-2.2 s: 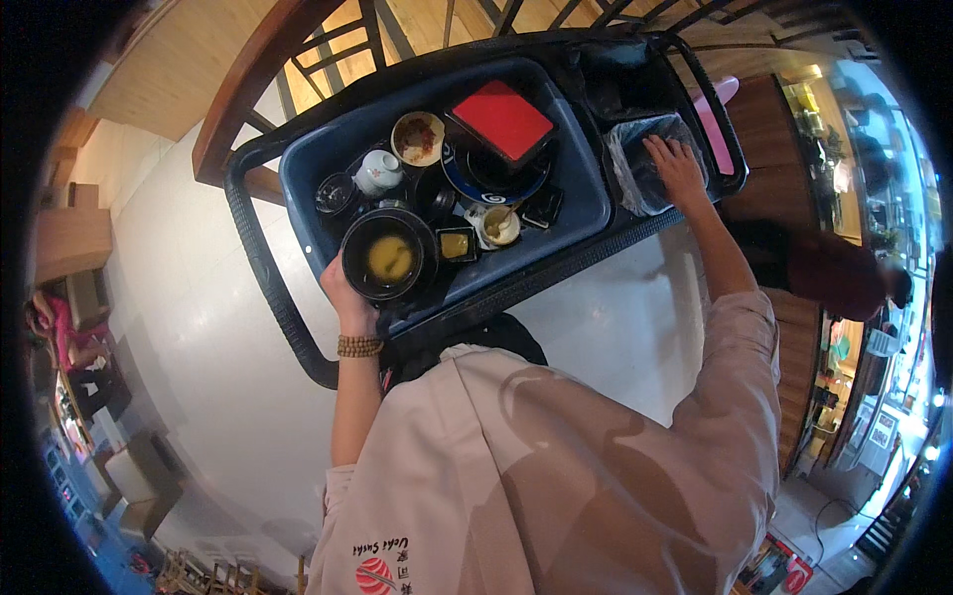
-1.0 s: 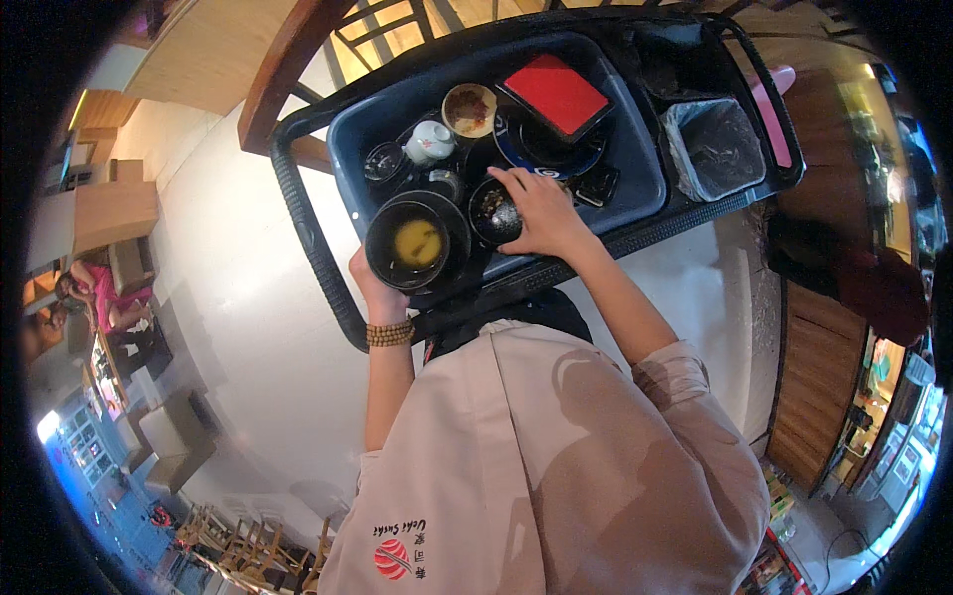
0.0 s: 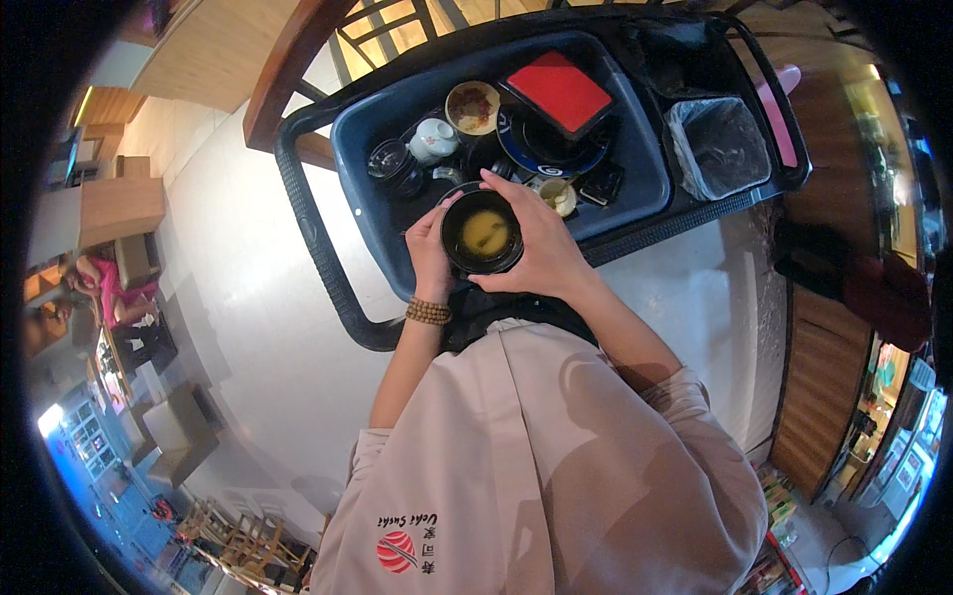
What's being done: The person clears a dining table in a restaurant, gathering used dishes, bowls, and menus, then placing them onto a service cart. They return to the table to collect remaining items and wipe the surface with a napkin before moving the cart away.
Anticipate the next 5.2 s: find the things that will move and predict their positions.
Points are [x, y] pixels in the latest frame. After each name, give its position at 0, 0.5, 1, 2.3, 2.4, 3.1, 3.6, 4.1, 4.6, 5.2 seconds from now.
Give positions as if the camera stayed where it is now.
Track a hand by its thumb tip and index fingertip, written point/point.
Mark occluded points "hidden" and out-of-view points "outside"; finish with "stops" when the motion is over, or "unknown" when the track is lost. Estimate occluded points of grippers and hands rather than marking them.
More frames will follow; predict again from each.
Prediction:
black bowl with yellow soup: [482, 234] [592, 187] [654, 186] [611, 183] [611, 182] [611, 182] hidden hidden hidden hidden
shallow dark dish: [460, 217] [440, 189] [420, 181] [424, 172] [424, 172] [424, 172] hidden hidden hidden hidden
left hand: [443, 204]/[456, 197] [398, 183]/[397, 170] [392, 181]/[376, 170] [354, 247]/[333, 237] [331, 275]/[312, 269] [425, 424]/[433, 430] [294, 431]/[294, 429] [333, 422]/[338, 418] [307, 418]/[312, 414] [274, 473]/[274, 469]
right hand: [482, 270]/[489, 171] [572, 220]/[622, 131] [627, 206]/[688, 151] [595, 207]/[625, 152] [594, 202]/[628, 150] [343, 328]/[334, 318] [397, 287]/[406, 277] [253, 342]/[255, 328] [228, 377]/[226, 370] [218, 425]/[219, 418]

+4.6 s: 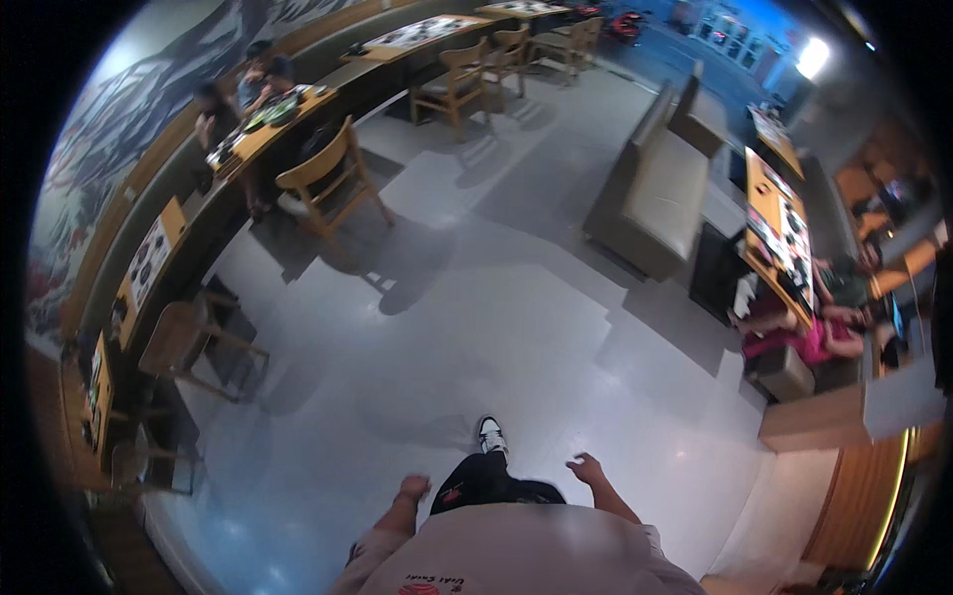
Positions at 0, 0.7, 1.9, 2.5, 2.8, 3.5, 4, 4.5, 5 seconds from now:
left hand: [429, 487]/[427, 488] [447, 317]/[450, 324] [528, 116]/[525, 120] [607, 74]/[606, 77] [678, 72]/[678, 77] [741, 92]/[738, 99] [760, 106]/[757, 110] [760, 117]/[759, 120] [771, 120]/[767, 121]
right hand: [565, 461]/[574, 455] [575, 299]/[579, 308] [613, 130]/[615, 136] [638, 97]/[640, 105] [673, 77]/[665, 78] [732, 97]/[730, 99] [757, 103]/[753, 104] [760, 110]/[756, 110] [774, 119]/[766, 114]

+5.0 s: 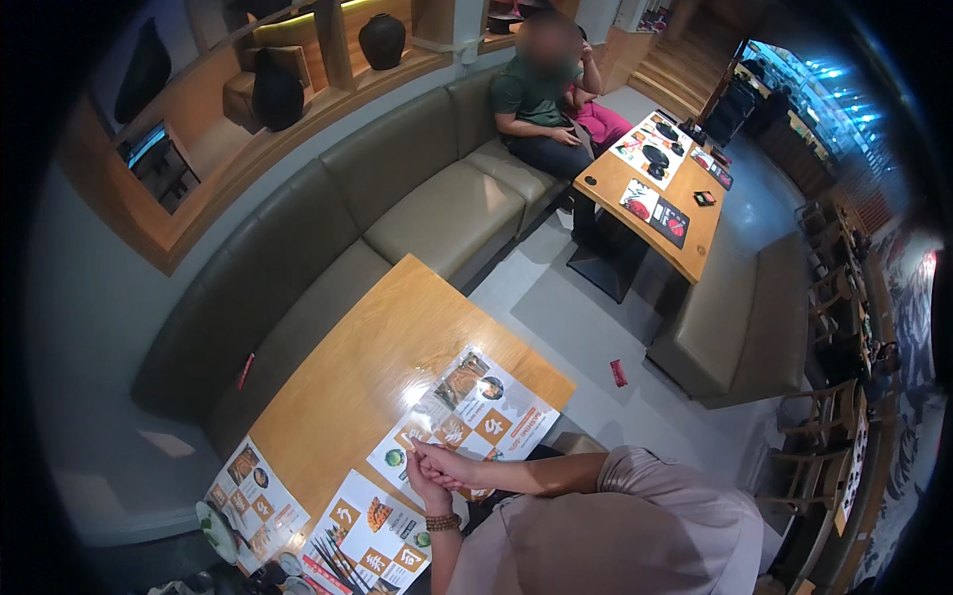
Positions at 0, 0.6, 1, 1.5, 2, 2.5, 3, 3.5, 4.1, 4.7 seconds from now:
printed paper placemat: [465, 424] [465, 424] [465, 424] [465, 424] [465, 424] [465, 424] [452, 438] [452, 446] [457, 440] [450, 453]
left hand: [402, 453]/[434, 448] [437, 427]/[445, 427] outside outside [629, 306]/[585, 280] [540, 451]/[538, 453] [447, 502]/[453, 506] [454, 501]/[455, 503] [427, 524]/[417, 530] [427, 527]/[415, 528]
right hand: [413, 439]/[439, 470] [491, 397]/[494, 414] [821, 262]/[813, 205] [858, 286]/[862, 235] [795, 231]/[795, 199] [569, 376]/[568, 379] [514, 390]/[510, 401] [507, 414]/[506, 422] [510, 408]/[526, 409] [515, 413]/[520, 423]

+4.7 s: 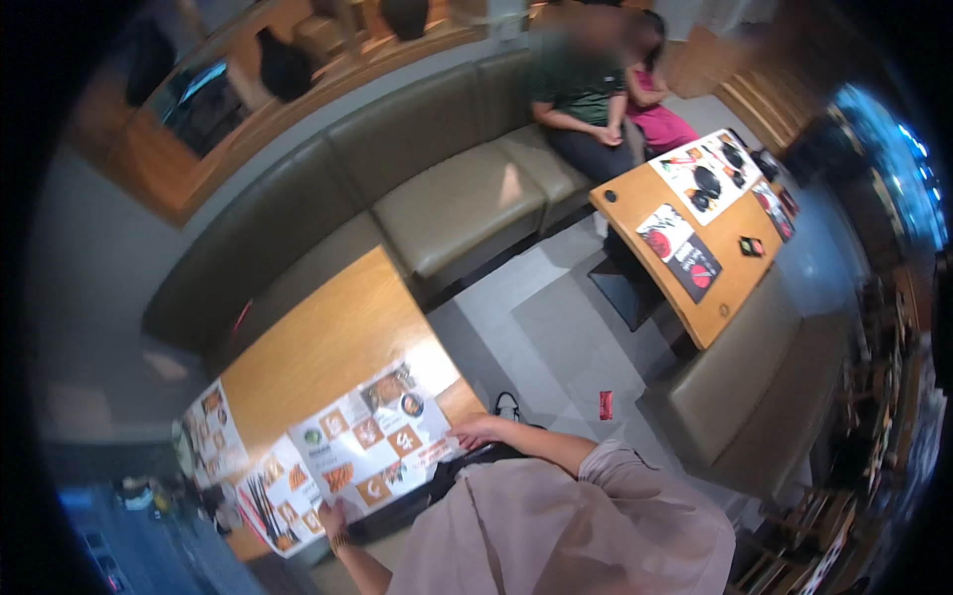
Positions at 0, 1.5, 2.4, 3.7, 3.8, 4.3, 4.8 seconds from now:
printed paper placemat: [374, 440] [387, 422] [383, 421] stops
bunch of black chopsticks: [261, 509] [261, 509] [257, 497] [241, 486] [244, 484] [236, 484] [247, 463]
left hand: [341, 492]/[334, 488] [350, 485]/[346, 482] [300, 499]/[287, 501] [286, 491]/[270, 487] [287, 491]/[275, 487] [284, 485]/[277, 485] [288, 461]/[287, 466]
right hand: [447, 428]/[454, 436] [465, 410]/[466, 411] [391, 462]/[387, 450] [403, 457]/[399, 444] [401, 458]/[396, 447] [358, 466]/[358, 457] [353, 465]/[354, 459]

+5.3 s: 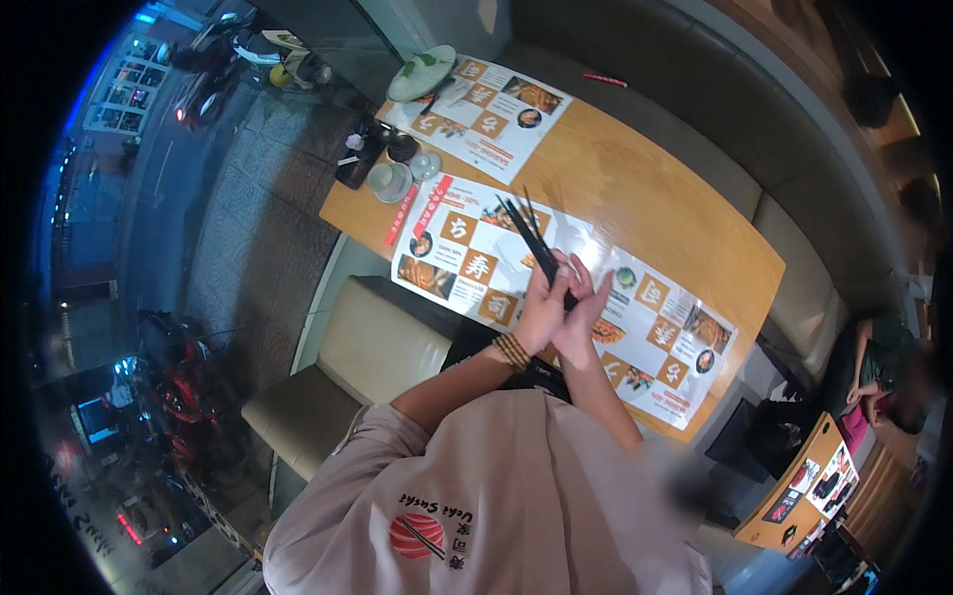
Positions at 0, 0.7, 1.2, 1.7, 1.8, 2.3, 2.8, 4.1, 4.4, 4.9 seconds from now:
printed paper placemat: [479, 253] [479, 253] [503, 256] [512, 252] [503, 246] [517, 249] stops
bunch of black chopsticks: [538, 248] [370, 162] [357, 176] [362, 166] [357, 169] [369, 182] [362, 183] [334, 192] [373, 120] [410, 93]
small white dish: [426, 165] [426, 165] [426, 165] [426, 165] [426, 165] [452, 173] [400, 179] [402, 193] stops
pale ceramic cup on saucer: [389, 181] [389, 181] [389, 181] [389, 181] [389, 181] [409, 195] [394, 187] [399, 194] stops
left hand: [570, 262]/[571, 262] [431, 201]/[428, 209] [387, 193]/[393, 192] [396, 194]/[393, 187] [395, 199]/[392, 190] [404, 210]/[407, 213] [397, 210]/[397, 213] [366, 201]/[369, 207] [408, 183]/[410, 181] [408, 158]/[433, 161]
right hand: [609, 272]/[569, 257] [480, 206]/[466, 208] [486, 286]/[518, 261] [502, 272]/[531, 254] [481, 244]/[501, 226] [457, 182]/[466, 168] [395, 193]/[408, 179] [404, 198]/[422, 185] [383, 144]/[382, 161] [429, 124]/[418, 154]

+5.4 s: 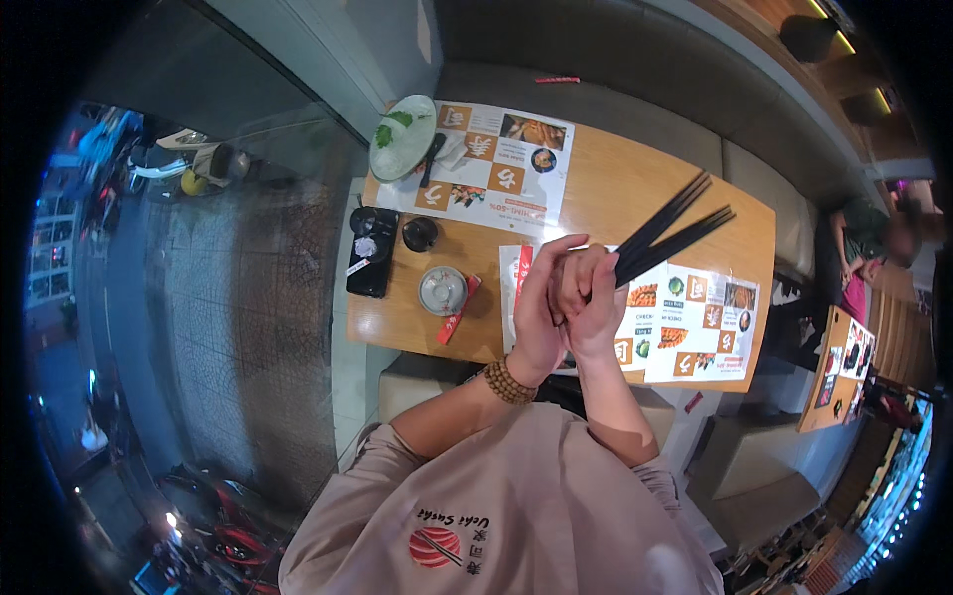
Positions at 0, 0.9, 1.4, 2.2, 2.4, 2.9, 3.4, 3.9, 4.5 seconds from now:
bunch of black chopsticks: [655, 242] [605, 336] [603, 281] [600, 276] [579, 282] [484, 283] [359, 301] [409, 283] [401, 295]
black soup spoon: [430, 158] [442, 149] [446, 161] [578, 270] [553, 280] [462, 295] [358, 318] [403, 297] [395, 305]
left hand: [541, 258]/[580, 242] [446, 183]/[434, 176] [458, 194]/[446, 196] [395, 209]/[397, 221] [414, 295]/[418, 303] [499, 312]/[513, 312] [388, 316]/[400, 324] [430, 300]/[426, 297] [424, 306]/[422, 301]
right hand: [611, 251]/[589, 294] [579, 344]/[582, 367] [572, 292]/[567, 315] [580, 286]/[572, 308] [554, 304]/[555, 327] [482, 346]/[480, 333] [479, 325]/[480, 312] [476, 291]/[474, 282] [473, 299]/[465, 284]

